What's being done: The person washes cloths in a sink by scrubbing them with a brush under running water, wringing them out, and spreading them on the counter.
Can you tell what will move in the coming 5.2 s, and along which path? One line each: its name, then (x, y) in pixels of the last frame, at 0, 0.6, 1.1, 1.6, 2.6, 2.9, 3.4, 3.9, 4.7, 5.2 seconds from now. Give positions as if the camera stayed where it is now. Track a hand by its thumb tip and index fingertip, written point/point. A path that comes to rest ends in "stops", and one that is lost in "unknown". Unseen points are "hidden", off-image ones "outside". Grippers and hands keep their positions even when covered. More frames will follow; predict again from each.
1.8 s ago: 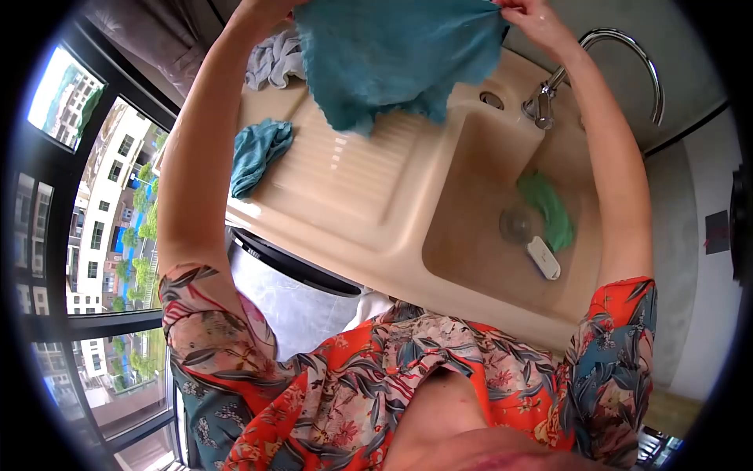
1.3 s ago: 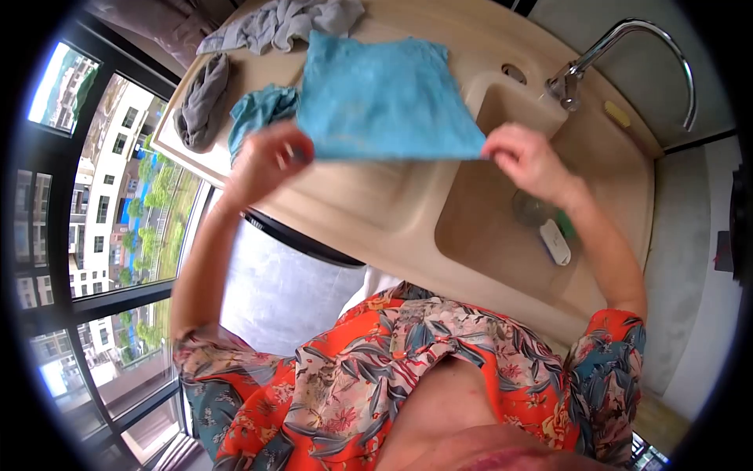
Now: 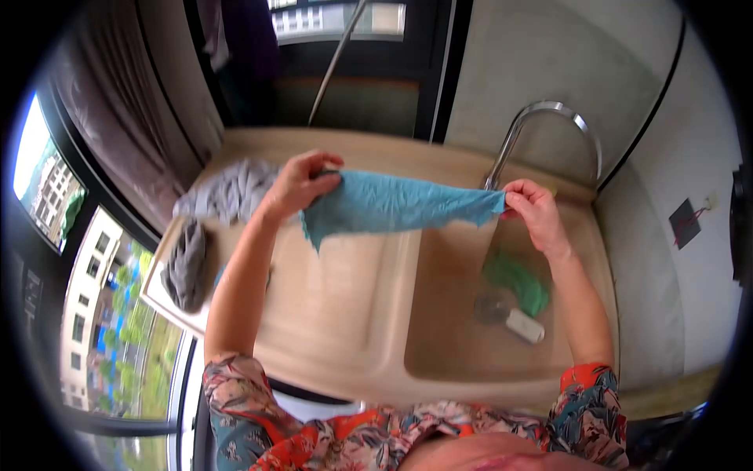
blue cloth: (394, 203) (457, 83) (480, 26) (463, 47) hidden hidden hidden hidden hidden hidden
blue cloth: (220, 278) hidden hidden hidden (349, 262) (352, 228) (353, 224) (354, 302) (352, 254) (349, 270)
left hand: (336, 177)/(337, 167) (395, 46)/(405, 38) outside (436, 15)/(444, 13) (328, 246)/(324, 237) (325, 224)/(318, 203) (261, 180)/(253, 162) (399, 364)/(410, 356) (261, 219)/(253, 209) (287, 338)/(294, 331)
right hand: (510, 193)/(504, 192) (527, 40)/(522, 38) outside (491, 12)/(490, 15) (378, 225)/(365, 220) (410, 138)/(396, 134) (424, 106)/(410, 103) (426, 347)/(392, 325) (418, 146)/(407, 144) (443, 260)/(439, 257)

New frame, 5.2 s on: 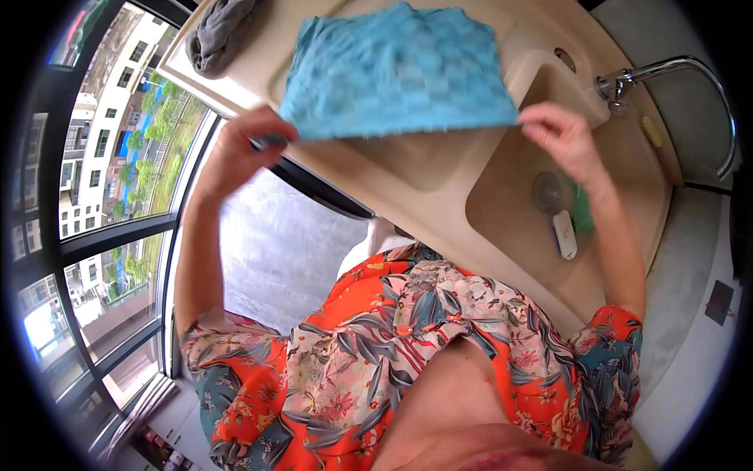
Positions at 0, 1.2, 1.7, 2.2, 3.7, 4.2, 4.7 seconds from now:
blue cloth: (398, 77) (421, 54) hidden hidden hidden hidden hidden
left hand: (280, 147)/(292, 139) (298, 70)/(301, 64) unknown
right hand: (528, 128)/(524, 122) (535, 73)/(536, 65) unknown

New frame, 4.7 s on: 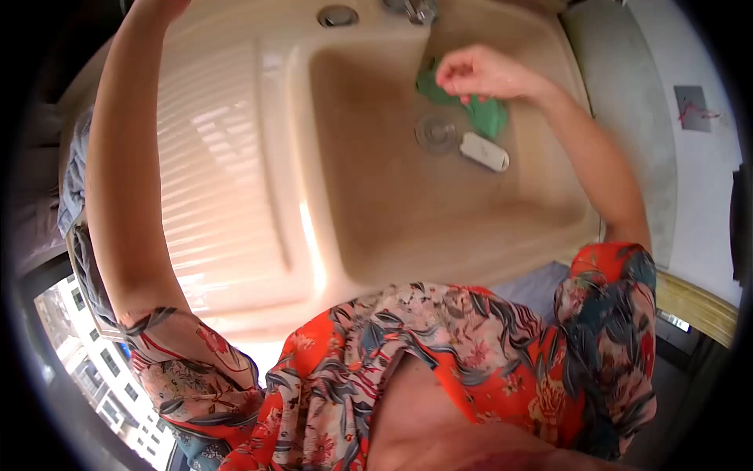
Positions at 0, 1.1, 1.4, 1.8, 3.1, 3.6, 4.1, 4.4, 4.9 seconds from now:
green cloth: (480, 110) (357, 154) (353, 149) (354, 147) (347, 149) (311, 148) (335, 151) (345, 139) (333, 127)

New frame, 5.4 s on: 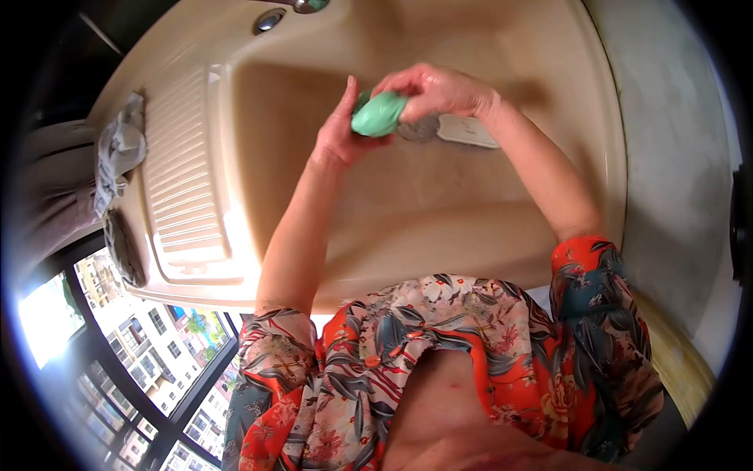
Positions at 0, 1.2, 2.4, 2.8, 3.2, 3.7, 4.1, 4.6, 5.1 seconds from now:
green cloth: (379, 114) (380, 98) (376, 110) (386, 95) (354, 88) (348, 91) (355, 62) (200, 136) (243, 123)
white scrub brush with blue bristles: (468, 131) (468, 131) (468, 131) (440, 149) (518, 29) (514, 20) (452, 115) (221, 14) (176, 16)
left hand: (361, 87)/(384, 96) (402, 111)/(404, 128) (373, 125)/(360, 120) (375, 117)/(363, 112) (351, 111)/(337, 108) (347, 112)/(333, 110) (362, 71)/(349, 86) (191, 152)/(212, 141) (255, 142)/(222, 133)
right hand: (402, 114)/(378, 109) (363, 70)/(347, 76) (365, 85)/(368, 86) (437, 162)/(426, 130) (488, 20)/(465, 29) (491, 28)/(467, 14) (444, 103)/(443, 69) (271, 10)/outside outside

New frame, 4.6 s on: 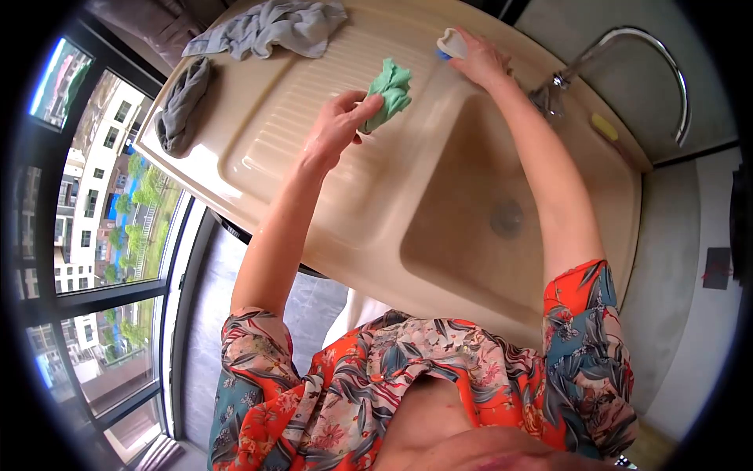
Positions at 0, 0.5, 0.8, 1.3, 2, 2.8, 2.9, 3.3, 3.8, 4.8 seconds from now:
green cloth: (387, 93) (424, 107) (421, 104) (428, 94) (400, 101) (397, 143) (399, 148) (381, 106) (387, 137) (381, 160)
white scrub brush with blue bristles: (461, 47) (431, 14) (552, 95) (538, 51) (503, 58) stops
left hand: (383, 97)/(380, 103) (425, 132)/(408, 108) (428, 130)/(412, 105) (421, 118)/(414, 94) (368, 89)/(380, 83) (309, 145)/(299, 121) (311, 148)/(304, 130) (290, 86)/(290, 83) (251, 187)/(259, 167) (298, 195)/(296, 174)
right hand: (455, 63)/(460, 31) (433, 21)/(435, 6) (533, 80)/(526, 53) (515, 58)/(513, 36) (439, 105)/(435, 96) (462, 109)/(456, 92) (452, 113)/(445, 98) (482, 58)/(479, 59) (506, 158)/(509, 144) (471, 157)/(470, 149)

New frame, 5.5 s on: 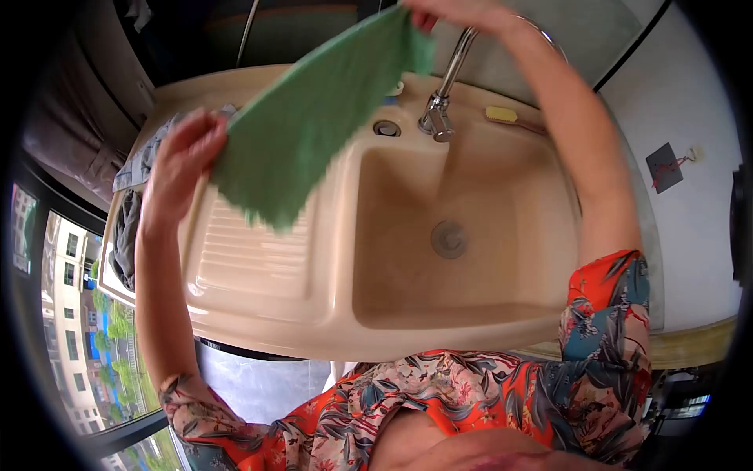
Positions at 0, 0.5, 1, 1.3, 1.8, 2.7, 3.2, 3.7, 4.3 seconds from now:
green cloth: (308, 118) (472, 51) (460, 82) (460, 82) (460, 82) (460, 82) (460, 82) hidden hidden
light gray towel with blue stripes: (155, 179) (155, 179) (155, 179) (155, 179) (157, 160) (217, 235) (286, 194) (389, 233) (374, 232)
left hand: (225, 128)/(230, 132) (444, 131)/(452, 120) (199, 215)/(197, 200) (137, 233)/(122, 219) (216, 154)/(205, 134) (249, 131)/(261, 125) (306, 152)/(314, 130) (360, 217)/(349, 213) (333, 217)/(320, 218)
right hand: outside/(415, 4) (549, 75)/(543, 74) (450, 242)/(448, 239) (416, 221)/(411, 217) (371, 215)/(372, 217) (240, 238)/(227, 213) (318, 147)/(306, 121) (474, 180)/(468, 173) (426, 219)/(438, 205)

